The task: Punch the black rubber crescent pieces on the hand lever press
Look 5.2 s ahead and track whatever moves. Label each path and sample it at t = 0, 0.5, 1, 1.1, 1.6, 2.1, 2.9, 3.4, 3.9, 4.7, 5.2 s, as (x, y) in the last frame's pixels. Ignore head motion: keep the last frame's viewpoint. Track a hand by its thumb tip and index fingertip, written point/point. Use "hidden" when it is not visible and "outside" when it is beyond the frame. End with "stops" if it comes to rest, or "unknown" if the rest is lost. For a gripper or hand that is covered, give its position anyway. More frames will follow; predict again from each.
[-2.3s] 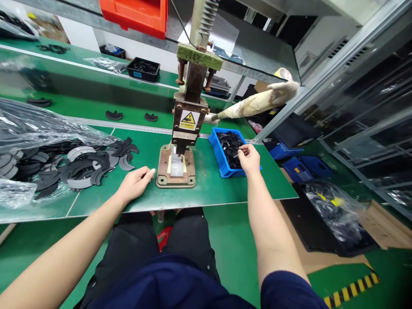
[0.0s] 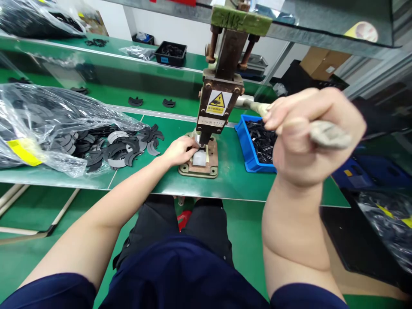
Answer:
tape-wrapped press lever: (283, 118) (251, 139) stops
black rubber crescent piece: hidden hidden (159, 151) (163, 155) (163, 155) (171, 154) (194, 150) (197, 151) (194, 144) stops
black rubber crescent piece: hidden hidden hidden hidden hidden hidden hidden hidden hidden (140, 136) (165, 144)
left hand: (197, 149)/(199, 150) (175, 147)/(182, 142) (154, 154)/(159, 149) (158, 157)/(161, 151) (162, 162)/(157, 155) (166, 155)/(169, 153) (201, 144)/(191, 145) (203, 146)/(197, 147) (161, 157)/(160, 153) (136, 144)/(139, 141) (169, 148)/(161, 148)
right hand: (293, 113)/(286, 128) (238, 167)/(243, 175) (238, 168)/(243, 174) (238, 167)/(244, 174) (238, 168)/(243, 174) (238, 167)/(243, 174) (240, 168)/(243, 175) (242, 168)/(244, 174) (238, 168)/(244, 173) stops

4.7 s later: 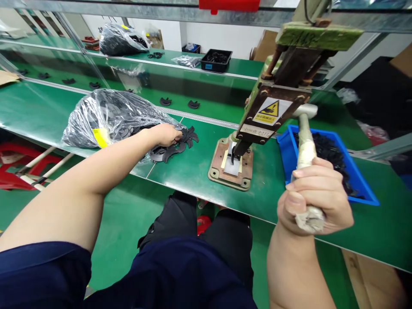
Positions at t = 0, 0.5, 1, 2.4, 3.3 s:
tape-wrapped press lever: (306, 154) (308, 157) (304, 155) (382, 96) (407, 86)
small black strip: (234, 157) (234, 157) (234, 157) (232, 160) (226, 191)
black rubber crescent piece: (232, 154) (232, 154) (232, 154) (226, 157) (218, 192)
black rubber crescent piece: (178, 137) (200, 148) (222, 146) (221, 156) (211, 185)
left hand: (174, 144)/(177, 142) (202, 153)/(195, 151) (228, 151)/(220, 148) (230, 154)/(218, 156) (223, 183)/(212, 182)
right hand: (289, 191)/(293, 199) (291, 192)/(294, 199) (294, 191)/(294, 201) (354, 137)/(404, 113) (223, 194)/(224, 188)

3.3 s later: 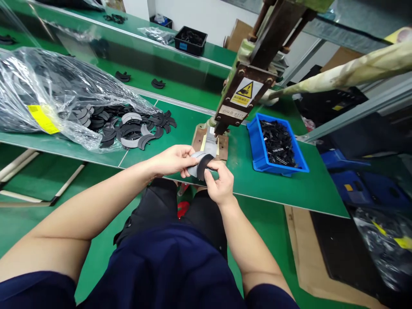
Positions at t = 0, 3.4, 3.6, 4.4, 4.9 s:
black rubber crescent piece: (203, 166) (193, 92) stops
black rubber crescent piece: (195, 163) (194, 91) stops
right hand: (206, 172)/(206, 166) (222, 169)/(222, 168) (226, 170)/(225, 169) (272, 154)/(276, 153) (273, 151)/(277, 151)

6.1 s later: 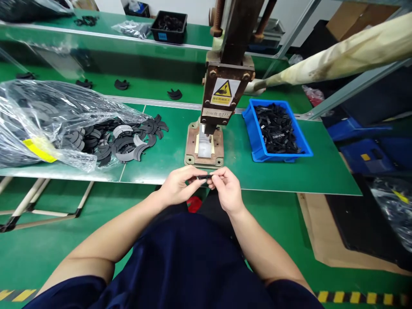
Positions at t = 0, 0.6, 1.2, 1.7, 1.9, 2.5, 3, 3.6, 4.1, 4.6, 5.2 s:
tape-wrapped press lever: (335, 62) (335, 62) (335, 62) (342, 70) (284, 112) (257, 125) (259, 126) (263, 128) (261, 126) stops
small black strip: (204, 177) (204, 180) (201, 139) (207, 139) stops
black rubber crescent piece: hidden hidden hidden hidden hidden hidden (147, 145) (200, 143) (200, 143) (204, 137) (204, 137)
left hand: (203, 182)/(208, 175) (201, 181)/(203, 180) (200, 138)/(195, 137) (205, 140)/(206, 141) (205, 141)/(205, 141) (152, 150)/(150, 142) (155, 148)/(153, 146) (206, 134)/(199, 137) (208, 137)/(204, 137) (158, 140)/(157, 135) (152, 146)/(149, 142)
right hand: (212, 176)/(211, 175) (208, 179)/(207, 179) (354, 107)/(352, 82) (398, 57)/(347, 93) (276, 156)/(275, 167) (240, 170)/(252, 166) (246, 167)/(248, 173) stops

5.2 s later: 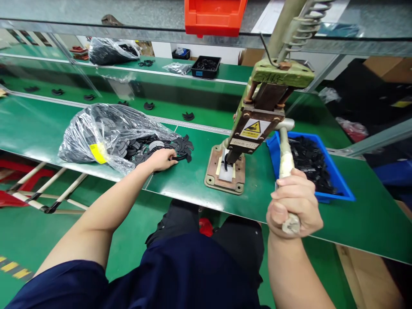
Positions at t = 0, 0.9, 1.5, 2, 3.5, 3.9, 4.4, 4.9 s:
tape-wrapped press lever: (286, 163) (285, 163) (282, 164) (281, 164) (359, 122) (378, 124) stops
small black strip: (228, 163) (228, 163) (228, 163) (228, 163) (223, 165) (223, 189) (221, 193) hidden
black rubber crescent piece: (226, 161) (226, 161) (226, 161) (226, 161) (216, 165) (214, 190) (209, 195) (208, 195)
black rubber crescent piece: (175, 158) (195, 167) (208, 162) (214, 158) (202, 163) (195, 186) (193, 194) (197, 203)
left hand: (177, 162)/(175, 159) (199, 157)/(196, 166) (218, 159)/(212, 159) (222, 161)/(218, 161) (218, 162)/(209, 165) (217, 185)/(207, 186) (214, 186)/(204, 185) (215, 189)/(203, 197)
right hand: (273, 202)/(275, 206) (275, 203)/(274, 207) (275, 200)/(274, 206) (277, 201)/(276, 207) (306, 154)/(368, 116) (216, 191)/(218, 187) (218, 197)/(218, 191) (217, 201)/(215, 196)

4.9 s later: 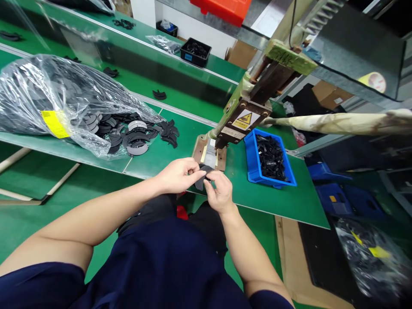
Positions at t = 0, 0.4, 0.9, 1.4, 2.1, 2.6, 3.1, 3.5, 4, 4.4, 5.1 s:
black rubber crescent piece: (205, 174) (209, 178) (199, 115) (214, 108) stops
black rubber crescent piece: (200, 179) (205, 177) (198, 113) (214, 107) stops
small black strip: hidden hidden hidden hidden hidden (275, 163) (278, 167) (255, 170) (211, 181) (207, 183) (210, 151)
left hand: (205, 172)/(193, 179) (207, 173)/(200, 174) (198, 119)/(196, 120) (192, 137)/(188, 147) (188, 167)/(182, 173) (188, 168)/(181, 173) (188, 167)/(181, 172) (201, 170)/(198, 170) (210, 186)/(214, 181) (206, 188)/(210, 182) (205, 150)/(208, 150)
right hand: (205, 183)/(204, 178) (208, 184)/(208, 177) (227, 183)/(227, 178) (232, 182)/(229, 180) (264, 163)/(270, 162) (270, 165)/(276, 164) (276, 163)/(279, 163) (260, 165)/(253, 165) (218, 176)/(214, 179) (215, 176)/(210, 179) outside

